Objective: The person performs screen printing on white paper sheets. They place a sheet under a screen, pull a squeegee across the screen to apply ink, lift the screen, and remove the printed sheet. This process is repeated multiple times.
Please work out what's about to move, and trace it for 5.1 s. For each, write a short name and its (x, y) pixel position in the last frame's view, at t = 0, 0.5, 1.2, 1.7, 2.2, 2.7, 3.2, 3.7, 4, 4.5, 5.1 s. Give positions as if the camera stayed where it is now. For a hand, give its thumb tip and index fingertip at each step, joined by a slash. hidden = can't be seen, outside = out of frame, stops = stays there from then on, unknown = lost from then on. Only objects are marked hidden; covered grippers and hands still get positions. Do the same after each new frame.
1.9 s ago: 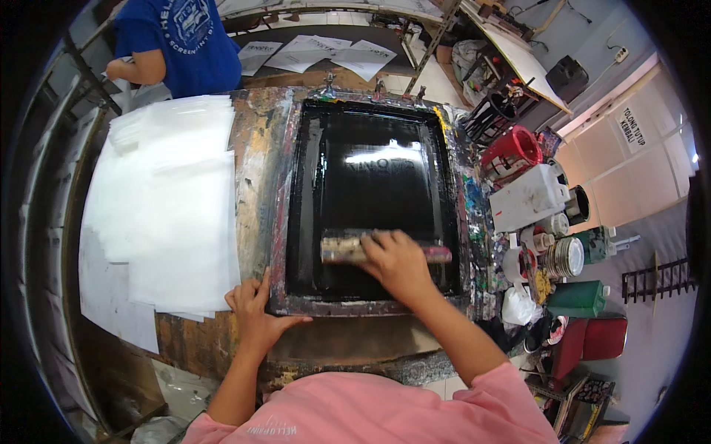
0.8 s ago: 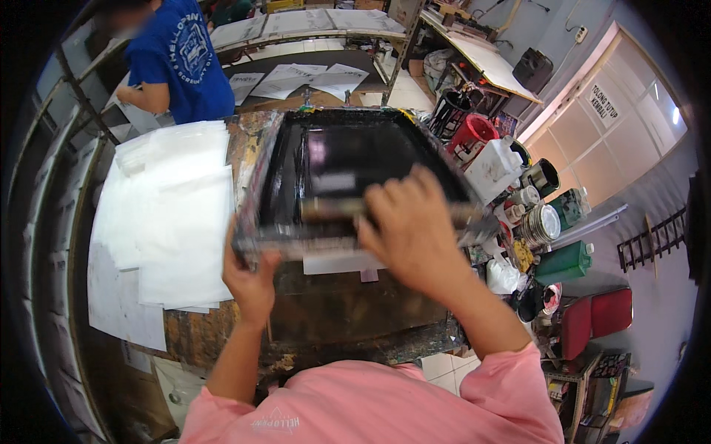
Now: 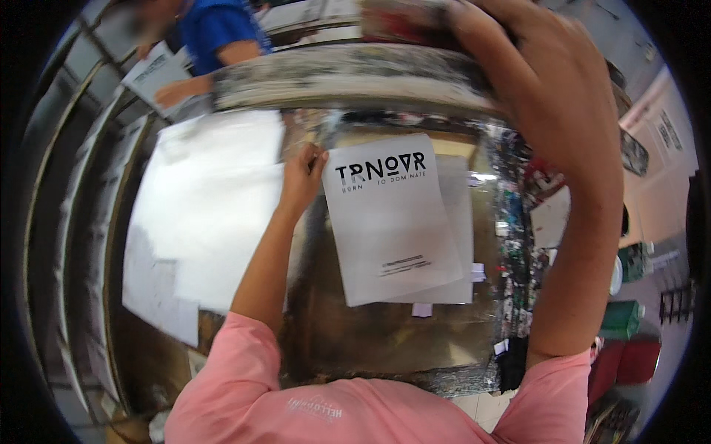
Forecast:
wooden screen printing frame: (400, 72) (408, 157) (400, 123) (425, 143) (414, 216) (413, 217) (414, 213) (444, 197) (440, 128) (438, 110) (412, 188)
wooden squeegee: (467, 24) (471, 113) (484, 110) (493, 108) (430, 308) (424, 165) (433, 211) (495, 186) (504, 105) (507, 87) (485, 162)
white paper sheet: (391, 216) (209, 239) (209, 239) (209, 239) (209, 239) hidden hidden hidden hidden hidden hidden
white paper sheet: hidden hidden (418, 229) (415, 238) hidden hidden hidden (420, 295) (413, 232) (404, 228) (200, 235)
left hand: (324, 153)/(319, 156) (207, 258)/(179, 244) (457, 343)/(460, 279) (451, 312)/(442, 251) (353, 321)/(315, 273) (349, 336)/(310, 280) (349, 326)/(307, 275) (277, 240)/(233, 194) (359, 172)/(357, 161) (331, 164)/(327, 163) (266, 300)/(240, 262)
right hand: (442, 3)/outside (458, 114)/(487, 92) (454, 74)/(490, 94) (444, 103)/(480, 77) (404, 320)/(412, 300) (401, 173)/(410, 161) (408, 221)/(419, 206) (447, 181)/(477, 162) (457, 78)/(484, 94) (456, 72)/(482, 78) (453, 136)/(481, 131)

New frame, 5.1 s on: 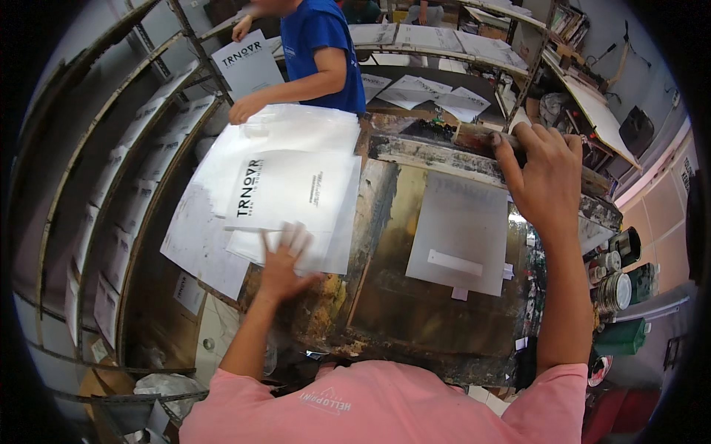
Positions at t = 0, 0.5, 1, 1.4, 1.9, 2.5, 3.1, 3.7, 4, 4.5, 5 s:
wooden screen printing frame: (478, 164) (486, 127) (492, 122) (474, 206) (464, 223) (458, 224) (491, 175) (486, 117) (464, 133) (479, 130) (494, 117)
wooden squeegee: (522, 152) (512, 110) (506, 198) (495, 251) (469, 251) (476, 193) (526, 154) (520, 127) (517, 115) (516, 105) (498, 200)
white paper sheet: hidden (460, 222) (463, 229) (441, 277) (441, 277) (441, 277) (441, 277) (453, 222) (356, 203) (279, 183) (279, 183)
white paper sheet: hidden hidden hidden hidden hidden hidden hidden hidden hidden (348, 215) (464, 227)
left hand: (316, 271)/(302, 231) (481, 324)/(483, 268) (482, 326)/(490, 276) (401, 270)/(366, 215) (388, 310)/(365, 264) (387, 304)/(361, 251) (373, 177)/(351, 147) (408, 158)/(405, 161) (277, 189)/(277, 197) (380, 307)/(381, 253) (481, 336)/(484, 277)
right hand: (505, 133)/(521, 135) (501, 106)/(518, 99) (504, 77)/(528, 106) (461, 257)/(478, 233) (447, 260)/(453, 237) (450, 192)/(462, 187) (499, 145)/(520, 155) (515, 87)/(528, 100) (512, 108)/(527, 107) (504, 96)/(519, 94) (505, 102)/(521, 109)

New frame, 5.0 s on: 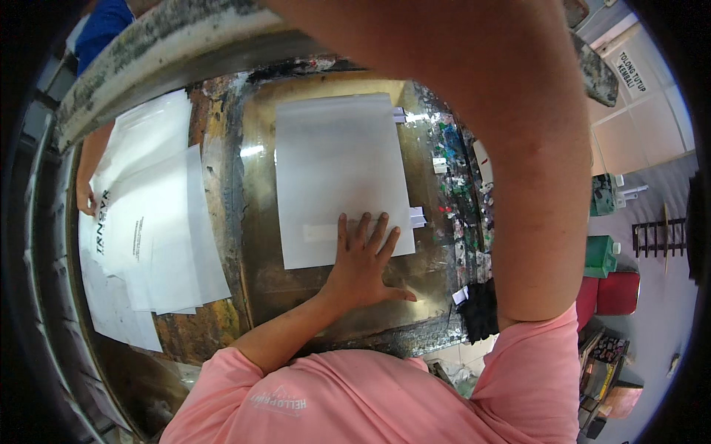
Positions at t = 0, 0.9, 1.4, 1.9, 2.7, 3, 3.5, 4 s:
wooden screen printing frame: (244, 33) (340, 168) (338, 165) (338, 166) (253, 13) (223, 34) (247, 129) (242, 90)
wooden squeegee: (342, 172) (366, 269) (337, 86) (361, 216) outside outside (300, 62) (323, 14)
white paper sheet: (342, 178) hidden hidden hidden (342, 178) (310, 179) (134, 210) (134, 210)
left hand: (409, 300)/(390, 227) (290, 297)/(244, 250) (291, 309)/(236, 255) (287, 292)/(233, 249) (287, 103)/(285, 99) (228, 120)/(223, 126) (166, 262)/(132, 247) (390, 283)/(374, 213)
right hand: outside (333, 286)/(338, 258) (299, 98)/(319, 90) (322, 229)/(340, 208) outside outside (259, 56)/(333, 33) (198, 8)/(342, 45)

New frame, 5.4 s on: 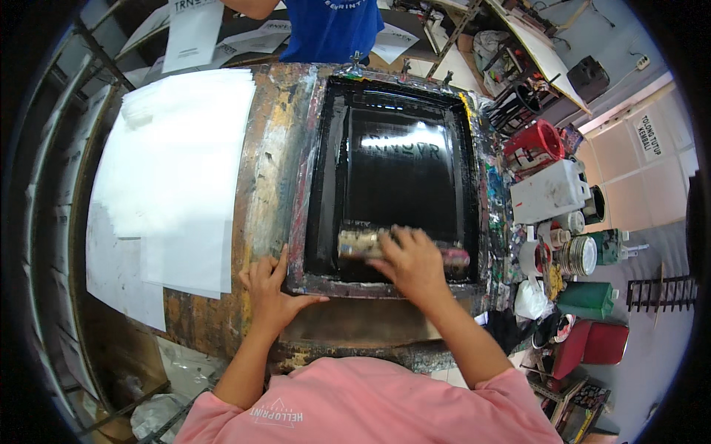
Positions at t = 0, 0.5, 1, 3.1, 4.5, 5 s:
wooden screen printing frame: (391, 183) (390, 183) (403, 185) (452, 103) (395, 181) (392, 179)
wooden squeegee: (403, 250) (408, 106) (420, 264) (514, 81) (403, 235) (407, 112)
left hand: (324, 302)/(287, 247) (324, 308)/(281, 248) (325, 291)/(279, 236) (425, 308)/(425, 242) (325, 302)/(285, 246) (326, 306)/(280, 244)
right hand: (376, 262)/(383, 234) (378, 103)/(392, 100) (385, 266)/(406, 253) (471, 33)/(508, 89) (379, 247)/(383, 218) (379, 116)/(392, 109)

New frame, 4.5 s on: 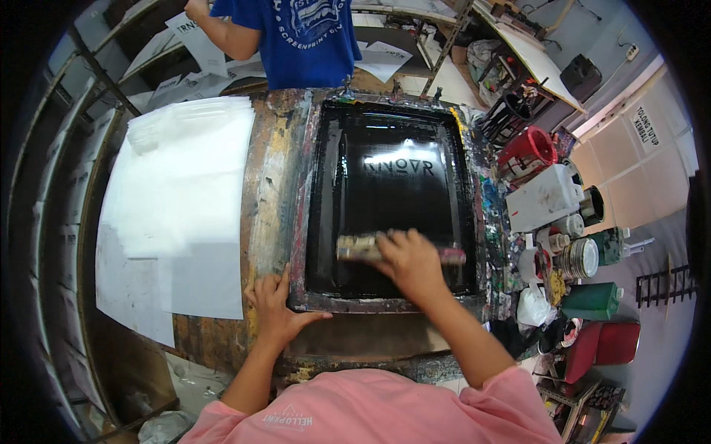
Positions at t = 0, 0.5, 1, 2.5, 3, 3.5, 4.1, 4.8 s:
wooden screen printing frame: (391, 200) (388, 197) (396, 201) (389, 138) (386, 130) (408, 120) (396, 206) (388, 200)
wooden squeegee: (401, 251) (400, 131) (418, 276) (449, 106) (456, 88) (432, 218) (413, 283) (399, 131)
white paper sheet: hidden hidden (195, 298) (195, 298) (356, 225) (402, 220) hidden hidden
left hand: (329, 319)/(288, 266) (329, 323)/(282, 264) (325, 301)/(278, 249) (181, 248)/(159, 231) (398, 311)/(390, 248) (413, 329)/(419, 260) (331, 307)/(286, 253) (330, 326)/(283, 267)
right hand: (378, 264)/(381, 235) (372, 137)/(386, 129) (386, 281)/(406, 260) (450, 105)/(481, 101) (436, 87)/(468, 71) (436, 50)/(479, 100) (387, 297)/(399, 276) (375, 138)/(387, 131)

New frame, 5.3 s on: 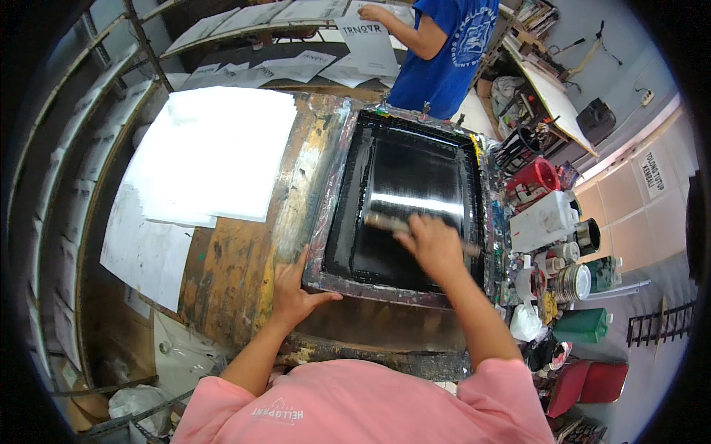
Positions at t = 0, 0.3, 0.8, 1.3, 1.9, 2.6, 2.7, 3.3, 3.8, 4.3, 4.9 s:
wooden screen printing frame: (409, 202) (429, 200) (459, 113) (442, 115) (407, 132) (418, 121) (421, 118) (405, 148) (449, 143) (459, 131) (461, 136)
wooden squeegee: (422, 235) (445, 241) (499, 89) (482, 87) (472, 118) (520, 120) (522, 120) (474, 148) (487, 119) (490, 109) hidden
white paper sheet: hidden (395, 284) (404, 218) (360, 209) (237, 55) (237, 55) (237, 55) (237, 55) (237, 55) hidden hidden
white paper sheet: hidden hidden hidden hidden hidden hidden hidden hidden (278, 186) (369, 203) (407, 220)
stack of white paper: (217, 155) (217, 155) (217, 155) (217, 155) (217, 155) (228, 154) (231, 159) (249, 191) (241, 190) stops
left hand: (338, 300)/(304, 245) (340, 256)/(295, 204) (368, 151)/(367, 141) (288, 163)/(286, 165) (207, 160)/(193, 149) (185, 149)/(162, 150) (186, 154)/(163, 154) (202, 185)/(173, 176) (327, 226)/(321, 201) (405, 244)/(409, 218) (430, 301)/(432, 260)
right hand: (397, 235)/(414, 224) (420, 247)/(441, 230) (475, 74)/(495, 88) (479, 81)/(500, 90) (495, 118)/(509, 105) (534, 114)/(539, 118) (540, 115)/(542, 118) (485, 142)/(503, 133) (467, 106)/(489, 107) (465, 73)/(483, 109) (455, 62)/(508, 135)

